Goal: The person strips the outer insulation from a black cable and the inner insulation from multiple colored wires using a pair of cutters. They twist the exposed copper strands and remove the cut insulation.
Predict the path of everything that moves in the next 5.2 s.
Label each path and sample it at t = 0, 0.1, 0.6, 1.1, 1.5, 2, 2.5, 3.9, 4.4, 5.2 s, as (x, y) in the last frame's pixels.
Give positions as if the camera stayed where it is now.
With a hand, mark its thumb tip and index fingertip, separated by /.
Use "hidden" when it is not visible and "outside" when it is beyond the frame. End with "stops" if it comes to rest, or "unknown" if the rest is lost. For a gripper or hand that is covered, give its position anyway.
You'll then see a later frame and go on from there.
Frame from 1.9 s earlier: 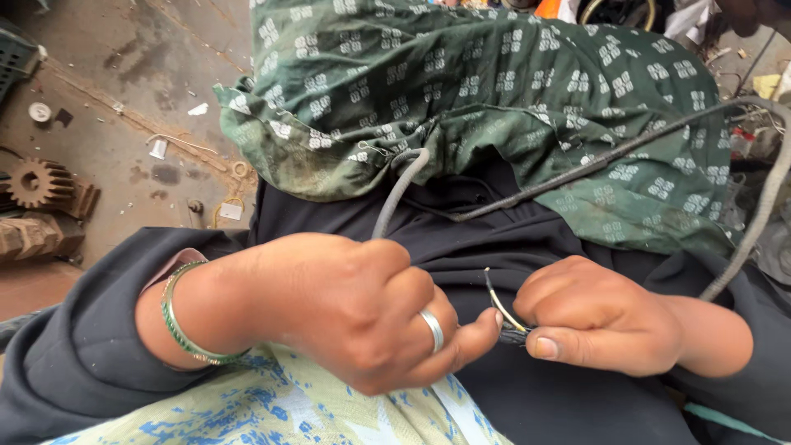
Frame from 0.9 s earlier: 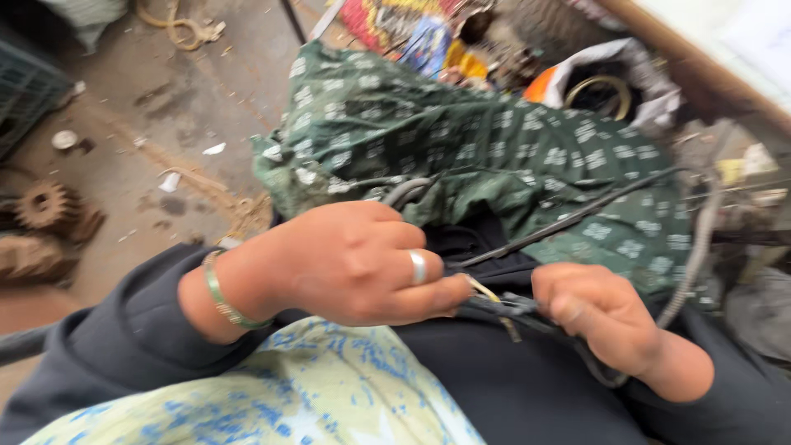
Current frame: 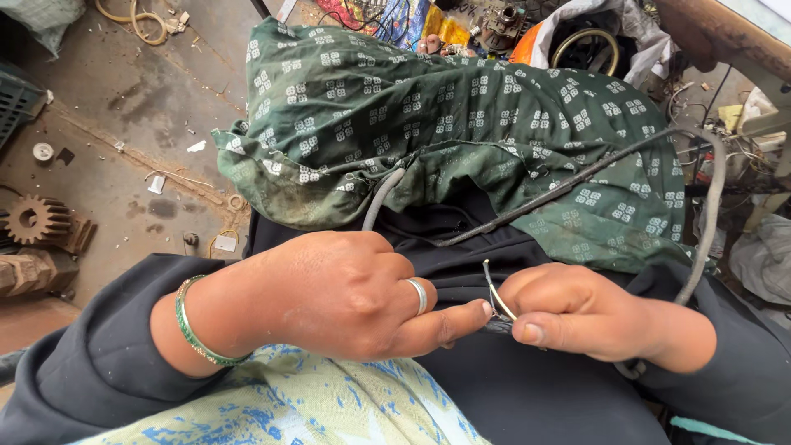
grey-black sheathed cable: (501, 324) (500, 322) (498, 320) (495, 316) (493, 311) (490, 287) (537, 296) (533, 289) (541, 296) (512, 325)
left hand: (417, 326)/(480, 302) (427, 327)/(475, 299) (414, 319)/(466, 295) (414, 333)/(458, 297) (401, 317)/(438, 292) (408, 275)/(426, 262) (456, 349)/(513, 290) (468, 307)/(490, 272) (477, 297)/(501, 266) (443, 322)/(472, 298)
right hand: (524, 330)/(559, 335) (525, 331)/(557, 336) (529, 332)/(563, 340) (537, 330)/(573, 334) (547, 329)/(585, 334) (554, 321)/(555, 242) (554, 311)/(550, 262) (547, 275)/(553, 278) (586, 257)/(571, 274) (539, 344)/(577, 340)

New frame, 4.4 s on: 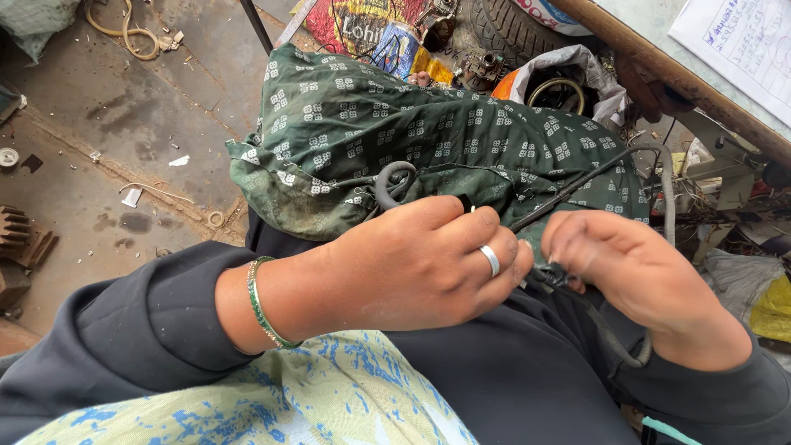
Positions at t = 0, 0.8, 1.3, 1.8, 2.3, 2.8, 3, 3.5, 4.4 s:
grey-black sheathed cable: (544, 277) (516, 304) (517, 305) (514, 308) (514, 304) (517, 322) (513, 324) (505, 306) (517, 280)
left hand: (494, 270)/(517, 241) (459, 294)/(488, 271) (457, 278)/(488, 263) (442, 277)/(476, 262) (453, 291)/(480, 269) (466, 322)/(491, 295) (462, 321)/(490, 293) (454, 281)/(478, 265) (445, 227)/(473, 218)
right hand: (580, 248)/(564, 265) (536, 325)/(568, 324) (543, 335)/(583, 330) (536, 344)/(575, 336) (530, 284)/(546, 304) (518, 359)/(518, 322) (515, 364)/(504, 341) (525, 336)/(568, 321) (561, 324)/(582, 325)

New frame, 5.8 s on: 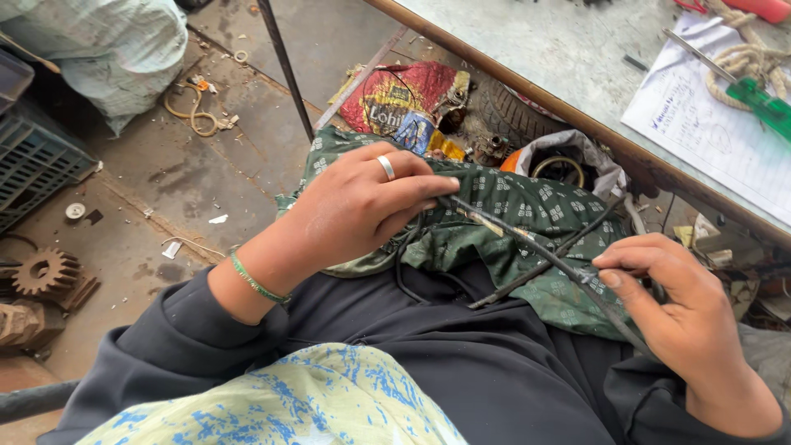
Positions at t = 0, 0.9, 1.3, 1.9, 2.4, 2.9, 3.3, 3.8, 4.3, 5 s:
grey-black sheathed cable: (531, 245) (536, 210) (587, 161) (570, 204) (573, 188) (583, 225) (578, 219) (582, 201) (531, 220) (588, 246)
left hand: (433, 205)/(459, 180) (477, 214)/(510, 193) (446, 186)/(501, 162) (444, 197)/(503, 159) (434, 187)/(487, 162) (471, 212)/(511, 188) (469, 195)/(507, 172) (488, 196)/(511, 169) (490, 221)/(514, 190) (486, 276)/(513, 214)
right hand: (607, 274)/(608, 260) (524, 238)/(518, 238) (518, 248)/(525, 242) (499, 250)/(510, 238) (532, 260)/(527, 213) (538, 228)/(524, 207) (540, 225)/(540, 220) (548, 269)/(558, 255) (514, 255)/(517, 240) (648, 289)/(655, 263)

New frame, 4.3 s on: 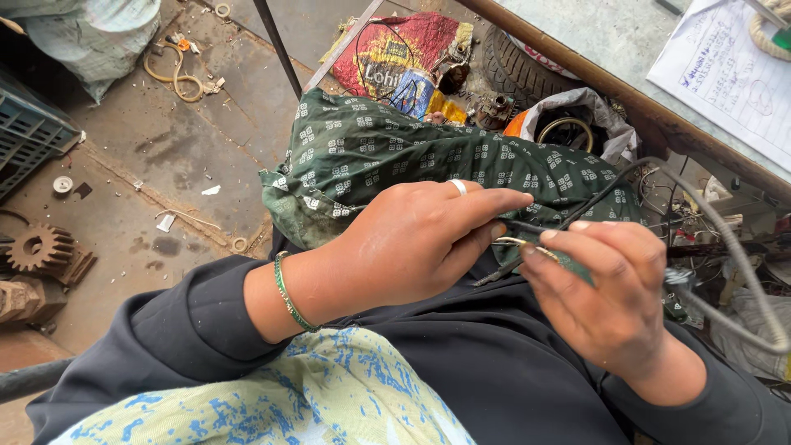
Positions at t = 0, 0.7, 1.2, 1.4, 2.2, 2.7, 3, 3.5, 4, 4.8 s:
grey-black sheathed cable: (544, 231) (608, 259) (680, 288) (616, 218) (520, 170) (518, 173) (529, 169) (555, 182) (566, 173) (519, 189)
left hand: (497, 234)/(524, 200) (492, 302)/(524, 233) (530, 308)/(515, 278) (469, 203)/(461, 191) (424, 149)/(426, 172) (416, 147)/(426, 169) (430, 156)/(438, 166) (457, 233)/(456, 190) (477, 187)/(470, 158) (456, 190)/(480, 204)
right hand: (524, 266)/(527, 252) (672, 299)/(682, 273) (704, 289)/(722, 271) (590, 302)/(595, 287) (453, 186)/(448, 168) (457, 190)/(448, 171) (468, 189)/(463, 176) (486, 201)/(479, 184) (498, 185)/(490, 183) (528, 229)/(542, 190)

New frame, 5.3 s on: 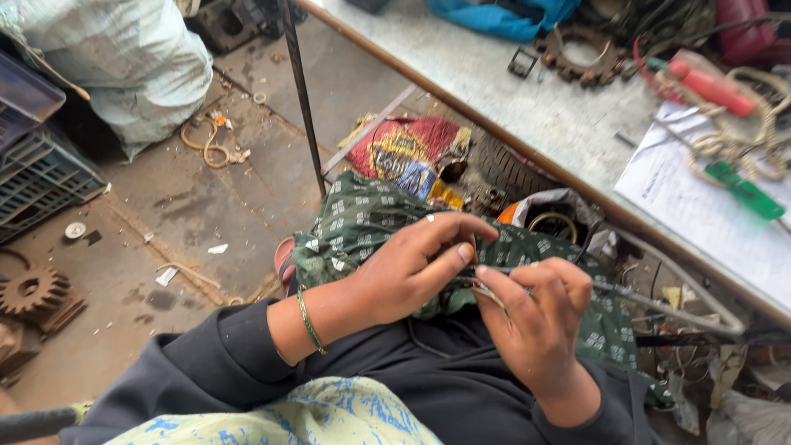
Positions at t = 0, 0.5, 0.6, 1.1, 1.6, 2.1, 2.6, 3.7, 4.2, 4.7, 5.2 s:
grey-black sheathed cable: (599, 286) (628, 325) (630, 323) (599, 265) (530, 281) (518, 287) (525, 277) (523, 284) (524, 280) (530, 286) (484, 218)
left hand: (467, 252)/(488, 234) (474, 256)/(488, 257) (472, 254)/(483, 257) (492, 318)/(467, 309) (472, 357)/(444, 345) (471, 364)/(444, 358) (479, 329)/(455, 343) (461, 338)/(451, 343) (468, 309)/(450, 317) (453, 312)/(452, 316) (359, 198)/(356, 231)
right hand: (475, 286)/(481, 269) (487, 294)/(485, 274) (489, 291)/(491, 276) (499, 332)/(509, 322) (502, 383)/(514, 376) (512, 400)/(526, 396) (525, 353)/(530, 328) (551, 431)/(538, 417) (596, 355)/(566, 359) (627, 400)/(605, 424) (746, 365)/(713, 368)

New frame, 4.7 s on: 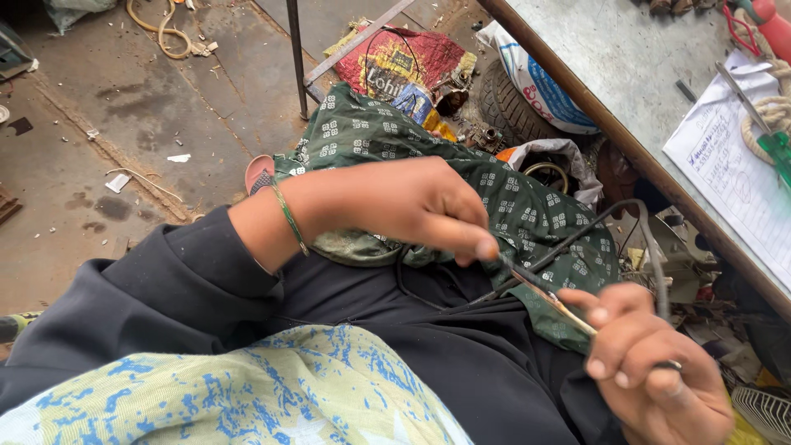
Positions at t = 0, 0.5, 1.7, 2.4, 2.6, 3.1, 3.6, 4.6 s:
grey-black sheathed cable: (575, 236) (526, 153) (572, 210) (565, 220) (545, 214) (544, 184) (546, 184) (550, 210)
short grey insulation sleeve: hidden hidden (676, 116) (622, 228) (539, 224) (520, 209) (536, 224) hidden
left hand: (490, 255)/(477, 259) (382, 106)/(370, 148) (487, 199)/(464, 219) (497, 218)/(473, 230) (506, 239)/(479, 234) (516, 241)/(509, 218) (517, 244)/(514, 228) (499, 209)/(502, 209)
right hand: (658, 365)/(620, 384) (768, 341)/(732, 340) (681, 153)/(688, 138) (665, 208)/(677, 186) (598, 236)/(608, 204) (550, 289)/(552, 223) (564, 265)/(563, 245) (518, 275)/(516, 244)

